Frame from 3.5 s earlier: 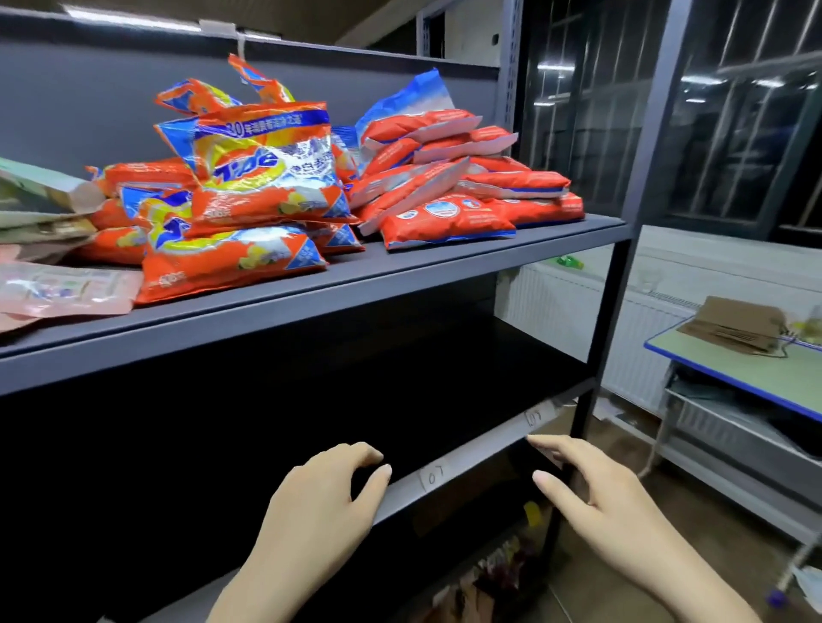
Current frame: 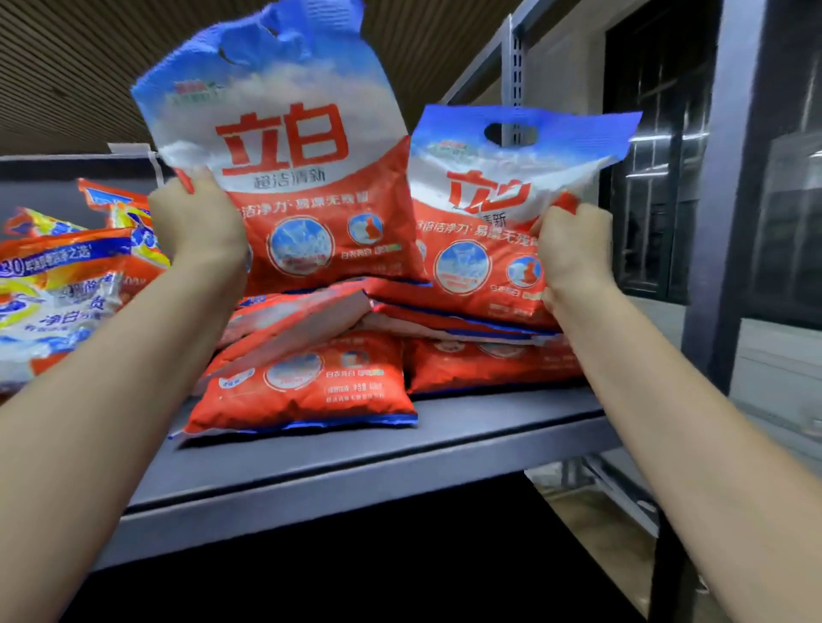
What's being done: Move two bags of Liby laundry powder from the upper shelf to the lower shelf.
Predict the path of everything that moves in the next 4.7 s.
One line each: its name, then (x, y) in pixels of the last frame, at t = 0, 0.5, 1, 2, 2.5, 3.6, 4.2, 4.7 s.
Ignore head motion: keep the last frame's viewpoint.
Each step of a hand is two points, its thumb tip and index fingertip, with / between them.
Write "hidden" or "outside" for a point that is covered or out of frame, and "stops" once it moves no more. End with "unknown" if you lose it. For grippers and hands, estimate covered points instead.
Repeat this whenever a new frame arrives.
red and blue Liby powder bag: hidden hidden outside (357, 500) (353, 476) (370, 481) (392, 495) (484, 515)
red and blue Liby powder bag: (501, 216) (550, 374) (619, 595) (479, 466) (466, 456) (468, 457) (487, 476) (523, 500)

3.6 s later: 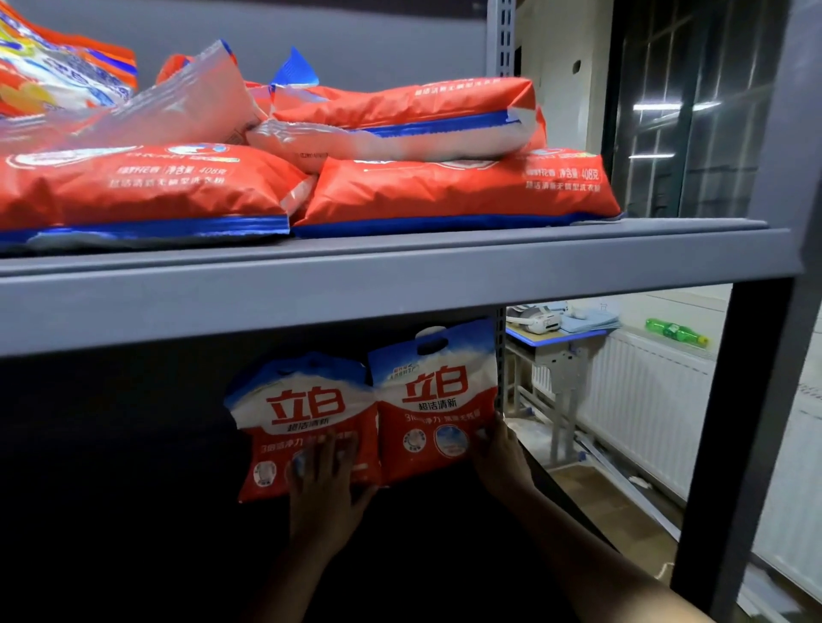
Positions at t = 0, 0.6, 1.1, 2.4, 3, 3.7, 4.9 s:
red and blue Liby powder bag: (437, 401) (451, 406) (493, 418) stops
red and blue Liby powder bag: (235, 70) (235, 70) (235, 70) (232, 73) outside (292, 59) (39, 136)
red and blue Liby powder bag: (391, 99) (391, 99) (391, 99) (371, 115) (429, 94) outside outside
left hand: (382, 482)/(347, 423) (384, 473)/(371, 445) (554, 398)/(441, 399) (212, 83)/(194, 78) outside/(297, 21) (244, 38)/(232, 76) unknown
right hand: (465, 432)/(485, 407) (468, 470)/(462, 425) (648, 427)/(576, 395) (408, 85)/(461, 135) (413, 77)/(433, 108) outside unknown

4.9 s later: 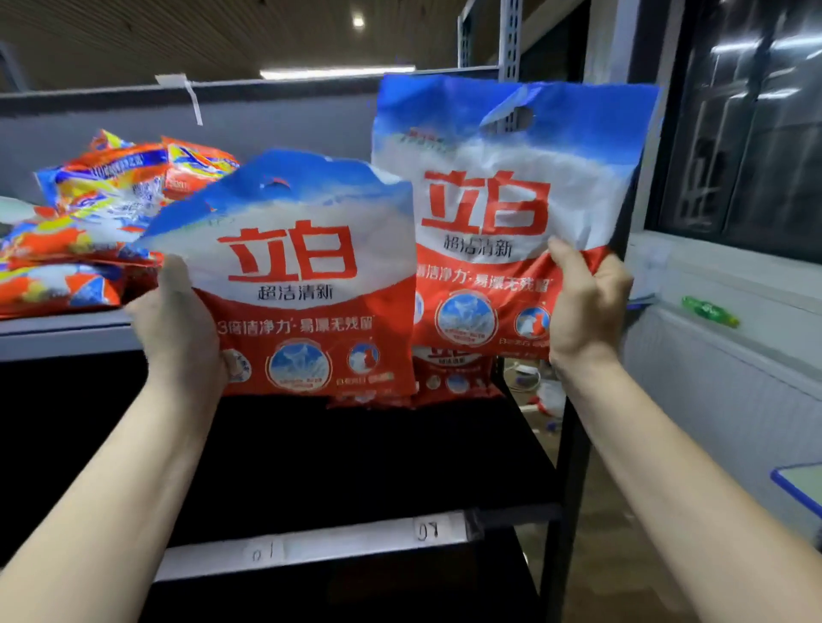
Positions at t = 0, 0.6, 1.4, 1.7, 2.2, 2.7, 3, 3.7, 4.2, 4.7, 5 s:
red and blue Liby powder bag: (298, 280) (322, 475) (359, 409) (364, 386) (362, 378) (365, 382) (367, 378) (359, 381) stops
red and blue Liby powder bag: (498, 221) (466, 433) (451, 372) (458, 370) (451, 371) stops
red and blue Liby powder bag: (258, 220) (258, 220) (258, 220) (258, 220) (258, 220) (258, 220) (258, 220) (258, 220) (258, 220) (281, 212) (302, 197)
left hand: (184, 257)/(210, 262) (234, 424)/(249, 460) (310, 379)/(319, 401) (314, 364)/(323, 383) (401, 407)/(363, 372) (404, 414)/(389, 380) (397, 409)/(392, 399) (404, 368)/(386, 375) (314, 209)/(299, 199) (307, 214)/(306, 207) (282, 221)/(286, 184)
right hand: (553, 234)/(540, 253) (502, 399)/(506, 419) (491, 366)/(486, 365) (498, 359)/(495, 361) (456, 398)/(484, 373) (448, 391)/(467, 369) (456, 411)/(460, 392) (456, 394)/(457, 372) (466, 212)/(478, 223) (446, 211)/(479, 216) (440, 213)/(489, 200)

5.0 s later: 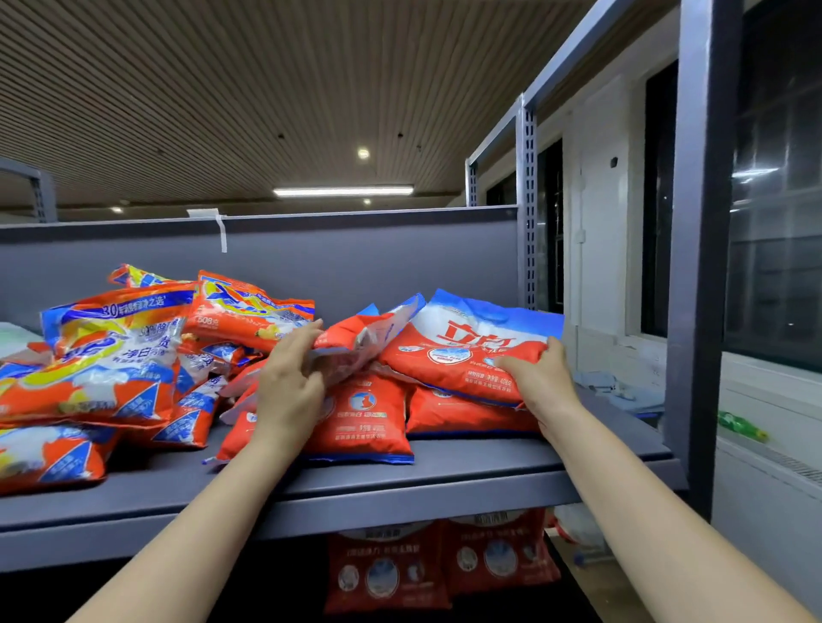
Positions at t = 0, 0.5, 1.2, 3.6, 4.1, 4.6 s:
red and blue Liby powder bag: (337, 339) (312, 363) (311, 367) (320, 558) outside (351, 597)
red and blue Liby powder bag: (469, 349) (481, 342) (485, 349) (643, 506) outside (519, 570)
left hand: (314, 369)/(322, 329) (333, 383)/(347, 386) (294, 361)/(281, 367) (151, 588)/(187, 541) outside (270, 595)/(292, 588)
right hand: (488, 357)/(534, 339) (504, 370)/(524, 331) (506, 356)/(509, 346) (779, 532)/(750, 549) outside (586, 561)/(566, 559)

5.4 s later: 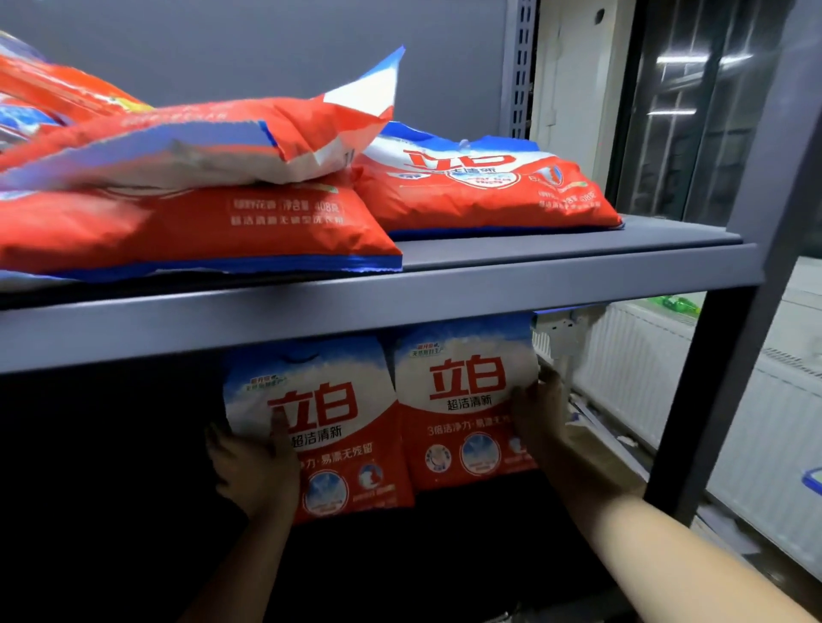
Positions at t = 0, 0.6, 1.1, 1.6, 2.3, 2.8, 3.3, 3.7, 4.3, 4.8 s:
red and blue Liby powder bag: (319, 426) (325, 416) (327, 416) (335, 429) stops
red and blue Liby powder bag: (467, 401) (467, 397) (476, 400) (489, 409) (489, 409) (489, 409) (489, 409) (489, 409) (489, 409) hidden
red and blue Liby powder bag: (205, 141) (205, 141) (205, 141) (205, 141) (205, 141) (266, 162) (317, 97) outside (215, 368) (200, 535)
red and blue Liby powder bag: (482, 184) (482, 184) (482, 184) (482, 184) (482, 184) (481, 173) (569, 60) (605, 123) (724, 199) (572, 453)
left hand: (283, 405)/(223, 428) (391, 479)/(344, 421) (395, 484)/(377, 441) (480, 500)/(440, 482) outside/(130, 45) (159, 118)/(91, 135) outside/(146, 9) outside outside outside
right hand: (514, 391)/(529, 371) (462, 463)/(476, 406) (478, 457)/(477, 437) (545, 491)/(534, 449) (562, 126)/(580, 114) (542, 188)/(563, 178) outside/(610, 22) (656, 114)/(646, 95) outside (667, 429)/(660, 467)

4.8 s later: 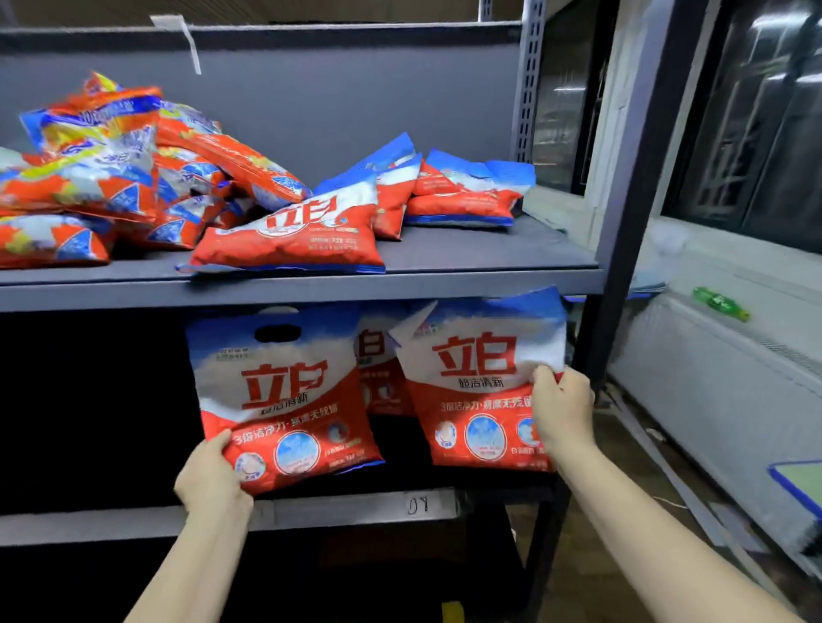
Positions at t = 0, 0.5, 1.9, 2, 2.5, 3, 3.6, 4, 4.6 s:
red and blue Liby powder bag: (283, 398) (341, 389) (358, 374) stops
red and blue Liby powder bag: (482, 383) (472, 381) (464, 372) stops
red and blue Liby powder bag: (293, 234) (293, 234) (293, 234) (293, 234) (293, 234) (293, 234) (305, 243) (314, 247) (316, 248)
red and blue Liby powder bag: (392, 195) (392, 195) (392, 195) (392, 195) (392, 195) (392, 195) (392, 195) (389, 185) (425, 184)
left hand: (235, 423)/(232, 430) (294, 411)/(296, 410) (385, 418)/(379, 382) (385, 421)/(385, 381) (401, 397)/(398, 397) (307, 212)/(301, 251) (261, 228)/(230, 234) (254, 230)/(242, 231) (253, 221)/(243, 226)
right hand: (539, 376)/(530, 396) (519, 374)/(505, 373) (465, 420)/(467, 375) (466, 416)/(469, 377) (464, 411)/(464, 395) (458, 296)/(456, 299) (409, 202)/(415, 213) (371, 200)/(375, 205) (457, 168)/(454, 179)

